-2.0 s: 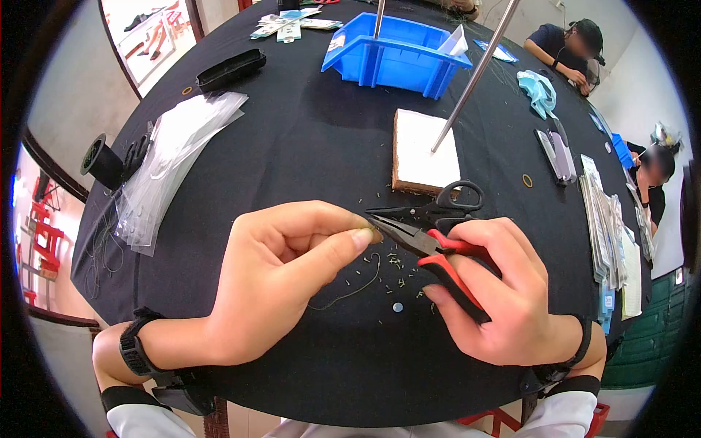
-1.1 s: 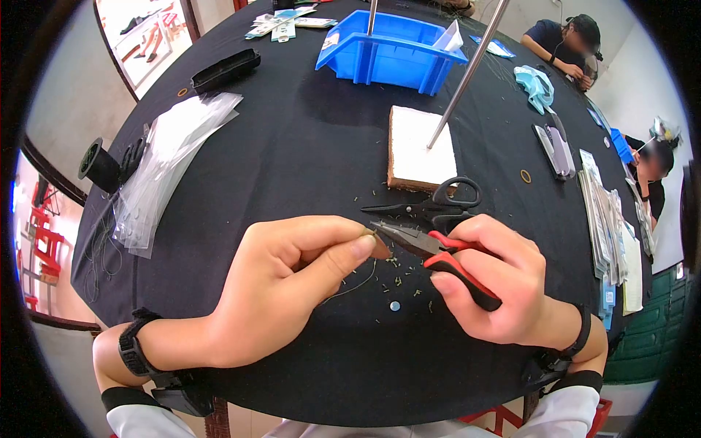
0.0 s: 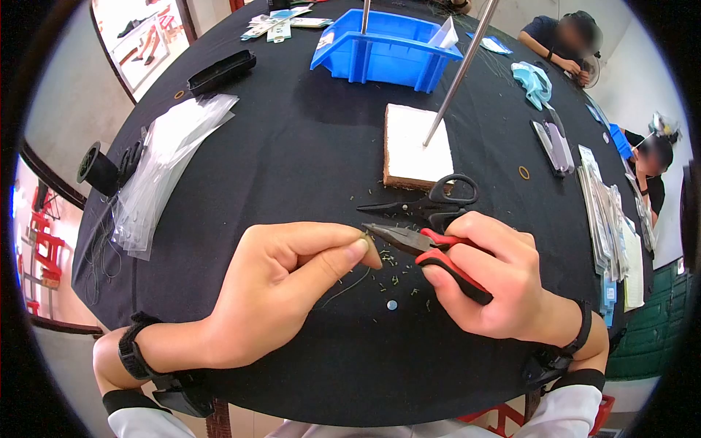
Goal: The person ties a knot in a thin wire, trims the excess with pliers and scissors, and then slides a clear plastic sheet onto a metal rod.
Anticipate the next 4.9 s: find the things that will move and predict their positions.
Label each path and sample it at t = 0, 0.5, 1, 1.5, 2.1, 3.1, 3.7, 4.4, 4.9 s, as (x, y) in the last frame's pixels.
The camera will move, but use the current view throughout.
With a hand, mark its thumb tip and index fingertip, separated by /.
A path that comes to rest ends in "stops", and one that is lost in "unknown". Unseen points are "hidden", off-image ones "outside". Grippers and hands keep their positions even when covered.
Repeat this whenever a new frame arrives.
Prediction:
thin green wire with hooks: (366, 272) (367, 274) (368, 265) (367, 261) (366, 262) (371, 250) (371, 249) (385, 265) (403, 307)
left hand: (359, 243)/(369, 263) (357, 245)/(366, 267) (350, 234)/(357, 250) (347, 228)/(357, 246) (352, 242)/(365, 237) (363, 253)/(366, 271) (360, 252)/(365, 273) (376, 273)/(380, 292) (381, 315)/(382, 313)
right hand: (427, 275)/(451, 267) (425, 274)/(450, 267) (425, 272)/(452, 263) (431, 275)/(422, 256) (429, 287)/(426, 255) (424, 279)/(442, 272) (423, 280)/(442, 272) (436, 268)/(453, 255) (423, 315)/(422, 314)

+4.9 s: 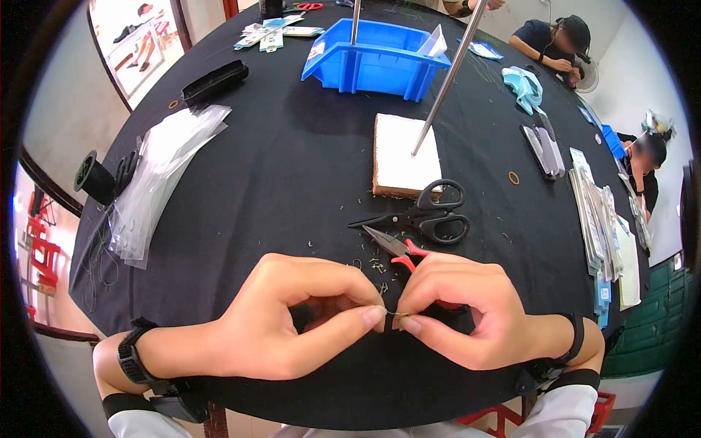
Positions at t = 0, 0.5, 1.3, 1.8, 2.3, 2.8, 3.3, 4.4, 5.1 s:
black scissors: (412, 219) (412, 219) (412, 219) (412, 219) (413, 222) (419, 254) (429, 259) (414, 269) (414, 270)
thin green wire with hooks: (391, 313) (392, 311) (392, 307) (390, 309) (352, 262) (330, 289) (322, 243) (341, 236) (346, 237)
left hand: (369, 322)/(371, 319) (374, 314)/(382, 304) (375, 310)/(383, 298) (374, 314)/(376, 306) (358, 270)/(356, 265) (344, 250)/(343, 245) (341, 249)/(342, 251) stops
right hand: (412, 321)/(410, 320) (407, 323)/(412, 318) (401, 320)/(406, 316) (409, 309)/(405, 306) (457, 231)/(449, 207) (451, 306)/(430, 266) (441, 325)/(427, 287) (438, 321)/(425, 289) (433, 316)/(428, 294)

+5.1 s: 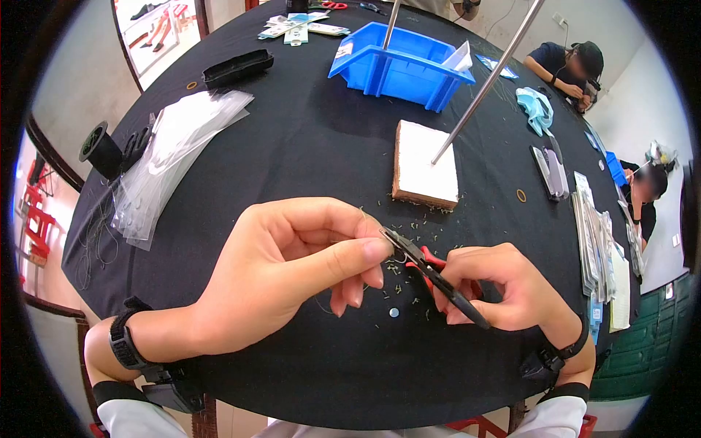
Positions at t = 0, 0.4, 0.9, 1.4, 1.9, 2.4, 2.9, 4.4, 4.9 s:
black scissors: (433, 274) (432, 268) (444, 225) stops
thin green wire with hooks: (382, 235) (381, 232) (388, 258) (376, 222) (352, 218) (332, 232) (330, 236) (313, 323) (313, 323)
left hand: (376, 244)/(373, 253) (375, 242)/(372, 246) (382, 253)/(380, 245) (354, 207)/(359, 215) (340, 212)/(339, 211) (360, 291)/(353, 282) (375, 303)/(382, 289) (298, 235)/(293, 224) (290, 228)/(289, 215)
right hand: (446, 319)/(442, 298) (446, 310)/(443, 295) (475, 232)/(480, 217) (405, 240)/(402, 236) (388, 232)/(386, 233) (405, 239)/(402, 244) (387, 253)/(360, 276) (387, 315)/(387, 303) (373, 339)/(375, 328)

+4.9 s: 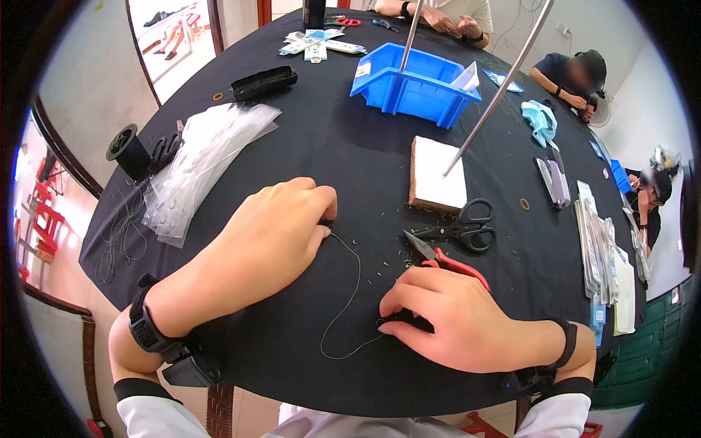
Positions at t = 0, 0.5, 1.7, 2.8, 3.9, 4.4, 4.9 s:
thin green wire with hooks: (341, 312) (343, 309) (376, 337) (423, 278) (425, 306) (399, 309) (391, 298)
left hand: (321, 229)/(321, 217) (324, 229)/(320, 223) (376, 285)/(403, 268) (381, 289)/(406, 273) (381, 291)/(412, 273) (400, 269)/(412, 246) (396, 269)/(406, 256)
right hand: (394, 326)/(395, 316) (394, 327)/(396, 320) (428, 264)/(418, 253) (441, 278)/(427, 263) (449, 273)/(432, 263) (438, 278)/(434, 258) (430, 270)/(426, 251)

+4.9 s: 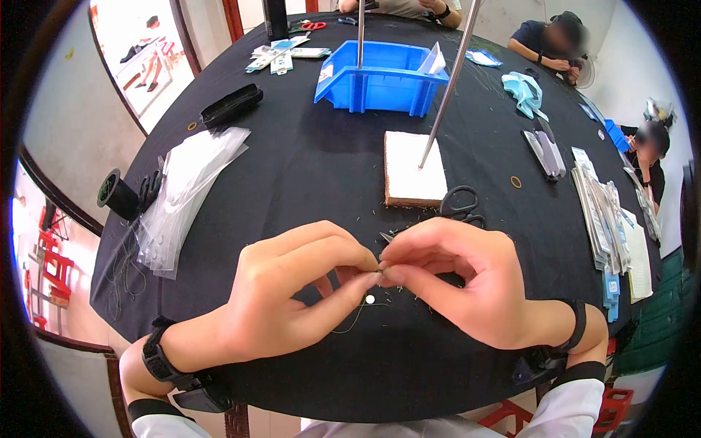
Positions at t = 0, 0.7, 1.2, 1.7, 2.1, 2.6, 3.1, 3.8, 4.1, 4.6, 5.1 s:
thin green wire with hooks: (359, 311) (358, 312) (355, 313) (464, 221) (512, 48) (499, 7) (512, 16) (502, 13) (509, 10) (492, 21) (484, 39)
left hand: (363, 280)/(369, 266) (366, 269)/(364, 266) (380, 277)/(375, 248) (431, 279)/(436, 272) (491, 152)/(478, 158) outside outside outside outside outside outside
right hand: (398, 277)/(390, 258) (390, 277)/(372, 272) (399, 265)/(379, 259) (515, 146)/(477, 139) outside outside outside outside outside (497, 51)/(483, 66) (477, 114)/(479, 127)

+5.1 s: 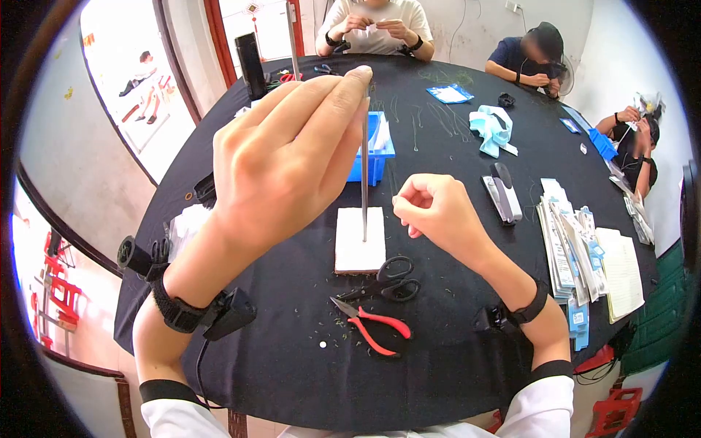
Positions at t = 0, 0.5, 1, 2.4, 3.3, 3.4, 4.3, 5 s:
thin green wire with hooks: (383, 153) (381, 154) (382, 150) (386, 154) (379, 144) (376, 145) (370, 171) (366, 171)
left hand: (343, 104)/(369, 75) (342, 98)/(364, 70) (345, 94)/(361, 71) (346, 91)/(360, 71) (347, 92)/(361, 72) (347, 92)/(361, 72) (378, 145)/(352, 132) (370, 137)/(366, 135)
right hand: (398, 203)/(403, 211) (388, 207)/(391, 217) (392, 209)/(395, 208) (399, 221)/(398, 242) (389, 191)/(390, 206) (384, 192)/(385, 206) (371, 199)/(369, 206) (371, 198)/(367, 210)

